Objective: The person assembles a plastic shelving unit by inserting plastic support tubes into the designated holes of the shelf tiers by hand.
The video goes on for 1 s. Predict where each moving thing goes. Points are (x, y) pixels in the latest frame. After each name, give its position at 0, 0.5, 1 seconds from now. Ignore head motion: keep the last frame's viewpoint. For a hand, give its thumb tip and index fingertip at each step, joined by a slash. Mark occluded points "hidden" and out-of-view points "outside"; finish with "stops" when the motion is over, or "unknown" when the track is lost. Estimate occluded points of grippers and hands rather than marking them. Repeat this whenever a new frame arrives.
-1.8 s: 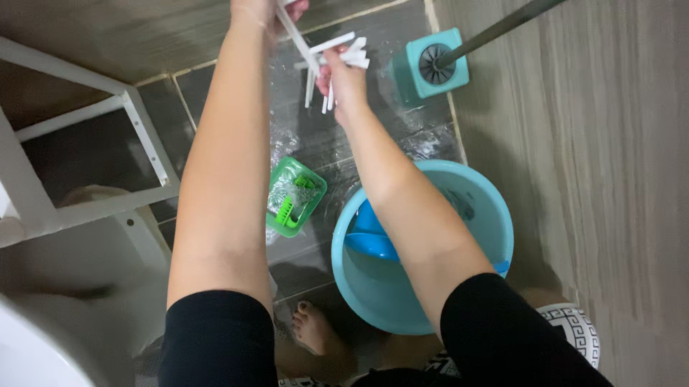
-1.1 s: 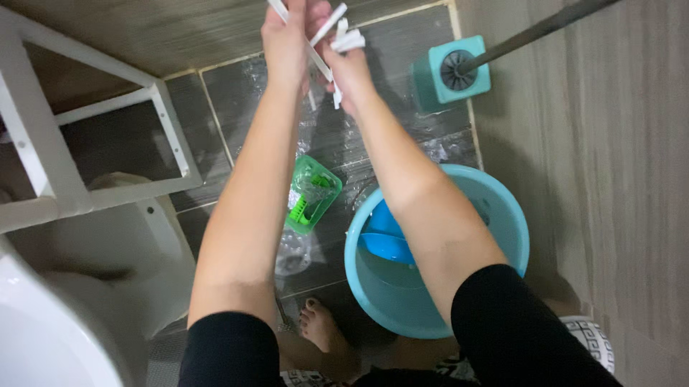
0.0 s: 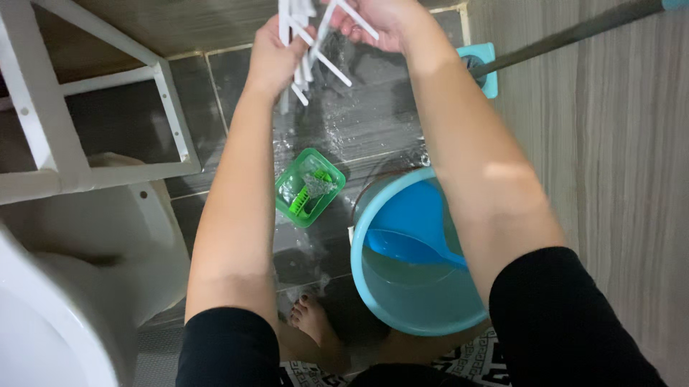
right hand: outside/(337, 20) outside/(324, 6) outside/(343, 11)

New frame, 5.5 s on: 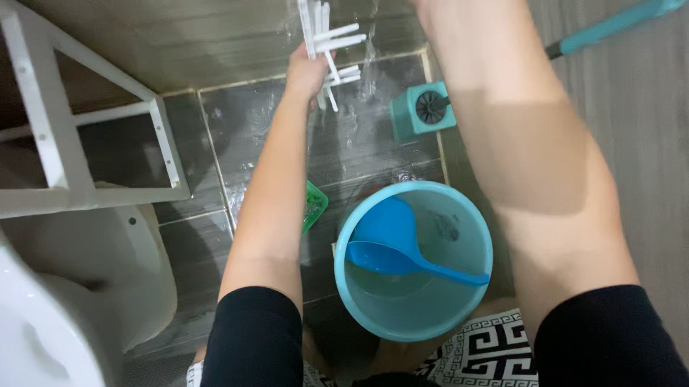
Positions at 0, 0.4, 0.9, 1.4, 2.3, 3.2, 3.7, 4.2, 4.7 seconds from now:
bunch of white plastic support tubes: (325, 54) (320, 51) (319, 64) (354, 220) outside outside outside outside outside
left hand: (331, 53)/(328, 43) (323, 54)/(323, 44) (322, 78)/(323, 60) (341, 213)/(350, 179) outside unknown
right hand: outside outside (331, 71)/(335, 14) (380, 238)/(377, 194) outside unknown

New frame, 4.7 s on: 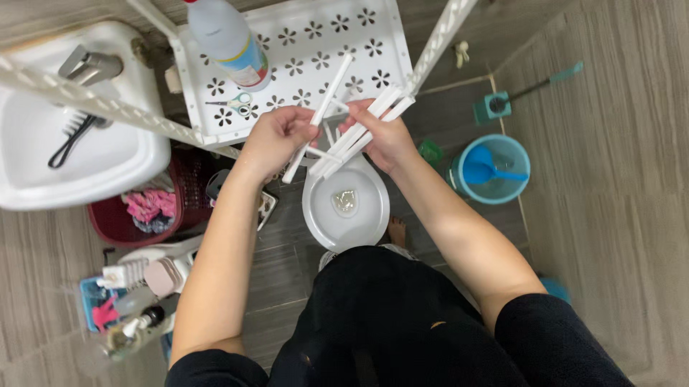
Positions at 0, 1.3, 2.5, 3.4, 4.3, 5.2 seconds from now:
bunch of white plastic support tubes: (361, 133) (454, 153) (455, 147) (451, 145) (455, 127) (473, 102)
white plastic rail with pegs: (321, 114) (425, 38) (423, 38) (422, 35) (418, 37) (434, 30)
left hand: (315, 132)/(317, 120) (417, 29)/(407, 29) (421, 31)/(412, 34) (419, 23)/(412, 31) (415, 22)/(409, 30) (424, 42)/(419, 9)
right hand: (356, 109)/(351, 108) (460, 132)/(454, 132) (459, 126)/(454, 127) (454, 125)/(448, 126) (456, 104)/(453, 104) (460, 88)/(460, 79)

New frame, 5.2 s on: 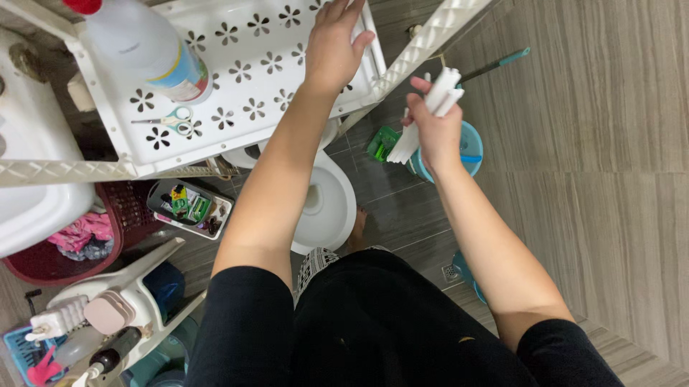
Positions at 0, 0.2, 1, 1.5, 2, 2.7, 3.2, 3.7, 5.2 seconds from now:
bunch of white plastic support tubes: (428, 112) (426, 102) (417, 98) (417, 98) (420, 100) (366, 154) (343, 146) (357, 135) (246, 170)
white plastic rail with pegs: (372, 39) (373, 39) (361, 40) (363, 40) (365, 37) (353, 36) stops
white bottle with red cap: (148, 52) (148, 52) (148, 52) (148, 52) (148, 52) (159, 53) (218, 34) (235, 47) (211, 73)
left hand: (368, 36)/outside (376, 50)/outside (368, 60)/(350, 5) (369, 61)/(350, 6) (361, 56)/(352, 3) outside outside outside/(190, 1) (156, 209)/(165, 200)
right hand: (412, 97)/(413, 84) (400, 92)/(408, 73) (389, 90)/(394, 79) (389, 92)/(395, 78) (391, 92)/(396, 83) (347, 164)/(339, 154) (324, 160)/(312, 150) (342, 127)/(325, 113) (216, 141)/(212, 142)

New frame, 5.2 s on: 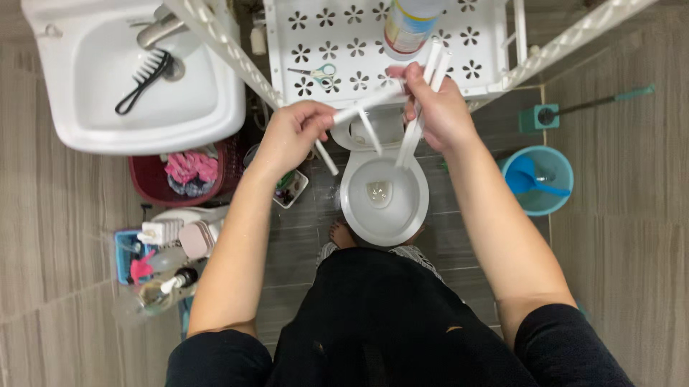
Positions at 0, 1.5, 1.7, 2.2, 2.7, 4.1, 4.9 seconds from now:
bunch of white plastic support tubes: (418, 103) (338, 115) (351, 103) (343, 57) (332, 101) (299, 71) (296, 70)
left hand: (330, 119)/(335, 116) (324, 113)/(323, 110) (310, 120)/(308, 119) (242, 122)/(242, 116) (266, 135)/(261, 122) (257, 118)/(238, 98) (252, 112)/(243, 98)
right hand: (410, 70)/(394, 76) (324, 136)/(326, 129) (334, 116)/(335, 110) (344, 66)/(338, 44) (328, 113)/(313, 89) (278, 68)/(283, 66) (282, 65)/(280, 64)

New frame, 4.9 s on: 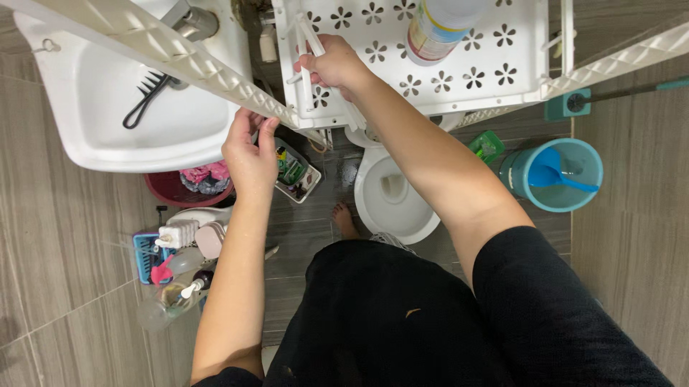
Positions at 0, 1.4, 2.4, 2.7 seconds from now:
bunch of white plastic support tubes: (317, 60) (299, 58) (309, 48) (349, 65)
left hand: (272, 119)/(260, 103) (280, 120)/(267, 100) (282, 121)/(263, 101) (316, 142)/(326, 143)
right hand: (301, 56)/(298, 53) (285, 64)/(289, 60) (302, 51)/(307, 39) (346, 78)/(346, 56)

